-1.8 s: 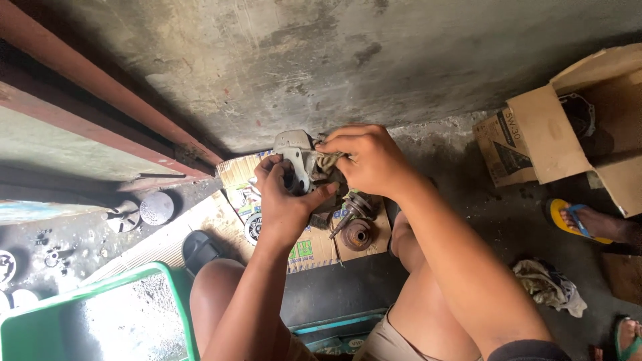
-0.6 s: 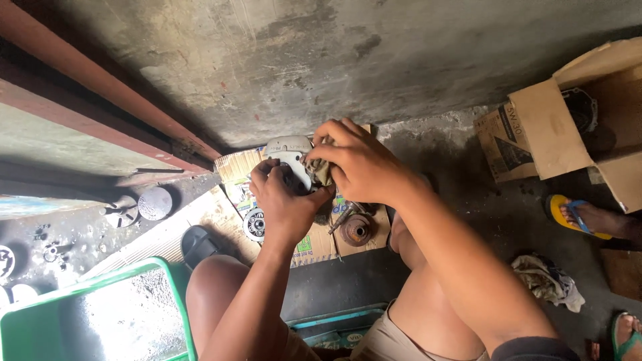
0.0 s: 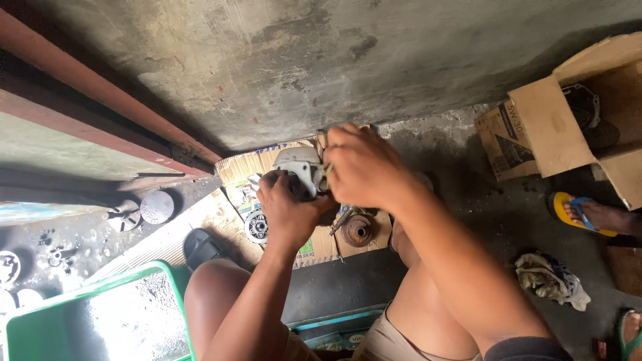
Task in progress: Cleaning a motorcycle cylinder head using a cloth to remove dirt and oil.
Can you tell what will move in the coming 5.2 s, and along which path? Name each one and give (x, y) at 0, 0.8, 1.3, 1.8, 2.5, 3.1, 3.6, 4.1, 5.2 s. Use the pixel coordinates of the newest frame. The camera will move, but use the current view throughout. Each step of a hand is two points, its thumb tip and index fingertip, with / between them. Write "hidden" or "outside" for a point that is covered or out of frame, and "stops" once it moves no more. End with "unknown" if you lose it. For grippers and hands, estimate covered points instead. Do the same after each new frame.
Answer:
silver metal cylinder head: (302, 175) (293, 175) (294, 174) (300, 172) (313, 169) (313, 164) (302, 161) (298, 160) (292, 160)
dirty olive-beige cloth: (323, 176) (318, 188) (320, 181) (321, 180) (332, 178) (336, 173) (349, 149) (326, 173) (323, 170)
left hand: (331, 203)/(298, 184) (312, 205)/(292, 184) (314, 203)/(292, 185) (312, 206)/(297, 183) (351, 198)/(317, 172) (355, 201)/(313, 170) (342, 193)/(294, 166) (339, 199)/(295, 167) (326, 200)/(294, 170)
right hand: (336, 175)/(332, 170) (331, 186)/(312, 177) (328, 190)/(317, 175) (334, 182)/(317, 173) (349, 176)/(328, 166) (352, 170)/(332, 160) (361, 154)/(337, 138) (330, 167)/(319, 151) (324, 166)/(323, 162)

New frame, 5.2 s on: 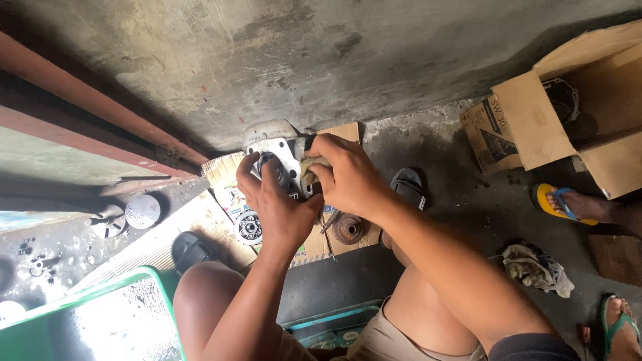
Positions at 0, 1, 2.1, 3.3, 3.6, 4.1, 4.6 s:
silver metal cylinder head: (280, 158) (272, 156) (266, 158) (264, 158) (273, 162) (270, 162) (267, 162)
dirty olive-beige cloth: (312, 168) (307, 154) (347, 133) (289, 164) (285, 135) stops
left hand: (315, 198)/(282, 169) (311, 190)/(273, 167) (306, 190)/(264, 166) (293, 173)/(271, 171) (312, 186)/(279, 170) (304, 196)/(286, 172) (306, 188)/(283, 171)
right hand: (312, 164)/(311, 160) (303, 167)/(295, 157) (334, 127)/(329, 123) (288, 164)/(279, 161) (294, 151)/(280, 147) (292, 160)/(276, 154) (291, 165)/(281, 158)

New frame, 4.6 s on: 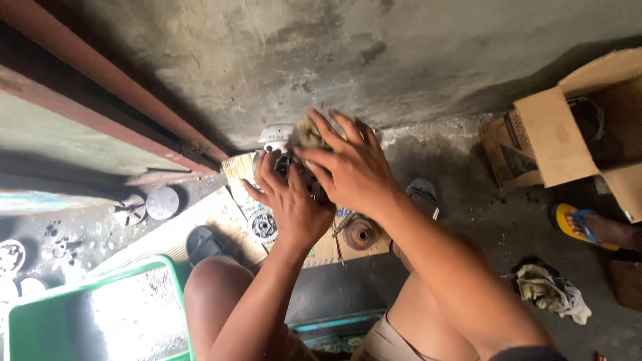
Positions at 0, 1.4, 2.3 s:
silver metal cylinder head: (287, 160) (285, 155) (314, 157)
dirty olive-beige cloth: (309, 134) (305, 152) (340, 131)
left hand: (323, 189)/(301, 170) (313, 179)/(293, 166) (338, 203)/(318, 166)
right hand: (310, 164)/(301, 157) (309, 174)/(309, 173) (324, 141)/(327, 142)

